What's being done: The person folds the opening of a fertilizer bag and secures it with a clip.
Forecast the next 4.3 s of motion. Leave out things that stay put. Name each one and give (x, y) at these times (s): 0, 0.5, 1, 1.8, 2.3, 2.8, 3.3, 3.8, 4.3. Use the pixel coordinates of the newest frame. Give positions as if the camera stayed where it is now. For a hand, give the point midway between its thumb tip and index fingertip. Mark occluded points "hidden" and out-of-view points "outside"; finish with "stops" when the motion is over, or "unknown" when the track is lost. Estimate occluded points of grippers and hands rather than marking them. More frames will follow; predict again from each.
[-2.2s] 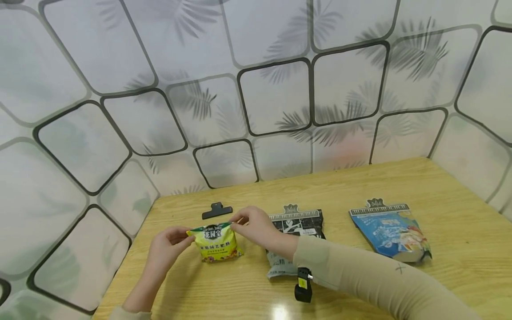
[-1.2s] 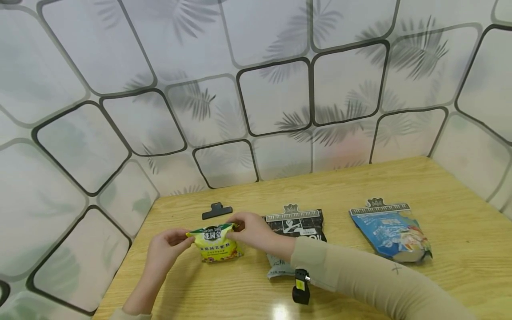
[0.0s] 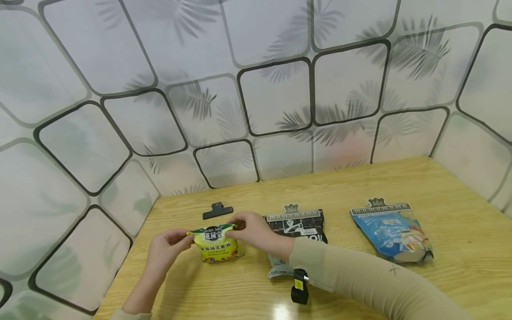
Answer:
right hand: (225, 231) (225, 231) (225, 231) (223, 230) (223, 219) (224, 214) (222, 208) (225, 203) (226, 202)

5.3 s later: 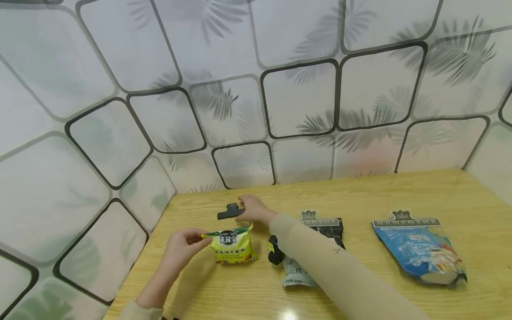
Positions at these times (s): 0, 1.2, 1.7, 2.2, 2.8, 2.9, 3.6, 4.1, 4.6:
black plastic bag clip: (232, 212) (232, 217) (234, 215) (237, 214) (238, 215) (239, 215) (240, 216) (240, 219) (240, 222)

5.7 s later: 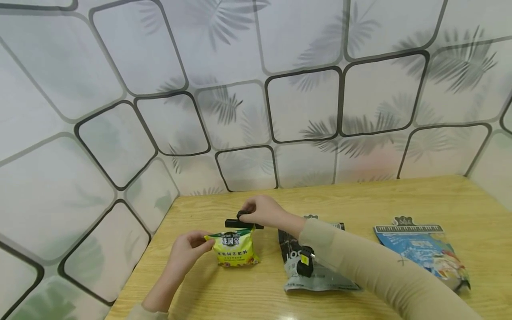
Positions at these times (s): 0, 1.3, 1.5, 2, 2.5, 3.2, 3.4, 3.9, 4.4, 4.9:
black plastic bag clip: (242, 222) (233, 219) (231, 222) (229, 225) (231, 226) (231, 225) (229, 227) (226, 230) (223, 233) (221, 235)
right hand: (240, 216) (232, 220) (230, 222) (229, 226) (233, 227) (233, 225) (231, 225) (229, 229) (226, 231) (223, 233)

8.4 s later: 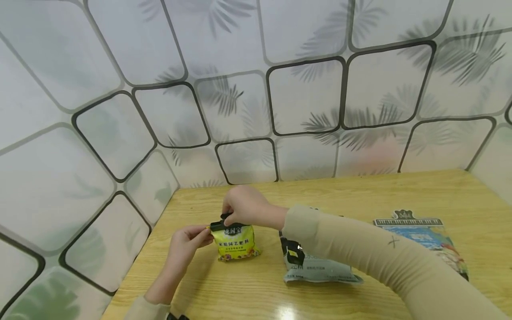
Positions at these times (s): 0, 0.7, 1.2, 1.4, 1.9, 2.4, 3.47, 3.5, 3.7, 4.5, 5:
yellow fertilizer bag: (234, 242) (235, 243) (234, 243) (235, 242) (235, 242) (235, 242) (235, 243) (235, 243) (235, 245) (236, 248) (237, 252)
black plastic bag clip: (225, 223) (226, 221) (229, 222) (229, 221) (229, 222) (229, 221) (231, 221) (231, 220) (232, 221) (235, 221) (237, 226)
right hand: (224, 221) (226, 222) (238, 225) (241, 226) (244, 227) (250, 229) (252, 230) stops

